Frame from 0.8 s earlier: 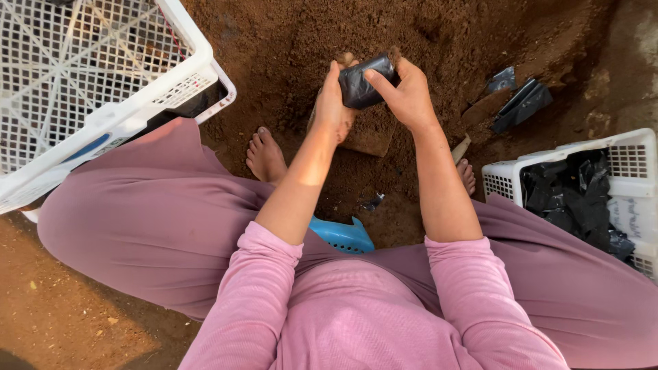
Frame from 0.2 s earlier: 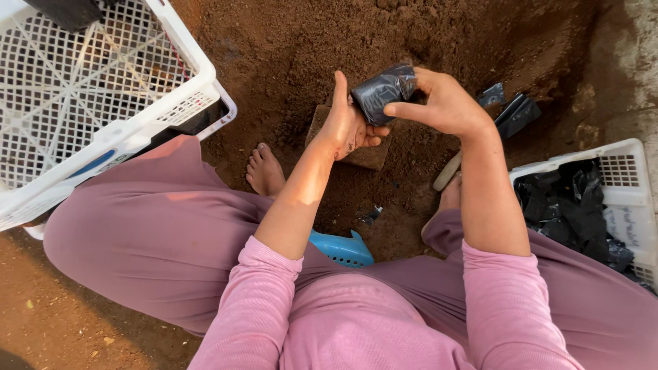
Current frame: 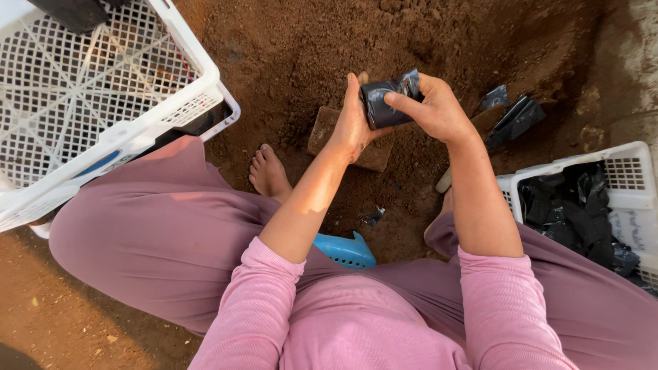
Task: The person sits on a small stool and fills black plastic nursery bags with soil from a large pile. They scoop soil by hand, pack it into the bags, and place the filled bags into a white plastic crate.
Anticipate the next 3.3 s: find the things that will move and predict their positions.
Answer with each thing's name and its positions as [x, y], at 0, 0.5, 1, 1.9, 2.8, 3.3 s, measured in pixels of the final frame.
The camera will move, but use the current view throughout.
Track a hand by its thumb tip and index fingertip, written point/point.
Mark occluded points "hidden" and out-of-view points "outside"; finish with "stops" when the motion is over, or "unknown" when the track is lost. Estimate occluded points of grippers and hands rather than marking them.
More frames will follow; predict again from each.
soil-filled black plastic nursery bag: [390, 101] [398, 97] [389, 102] [436, 103] [454, 81] [374, 94]
left hand: [350, 79]/[379, 77] [343, 72]/[381, 79] [335, 74]/[381, 68] [369, 80]/[369, 86] [411, 71]/[453, 86] [338, 36]/[337, 36]
right hand: [388, 98]/[391, 96] [412, 94]/[402, 88] [399, 90]/[395, 92] [460, 74]/[454, 76] [470, 60]/[464, 62] [370, 113]/[380, 107]

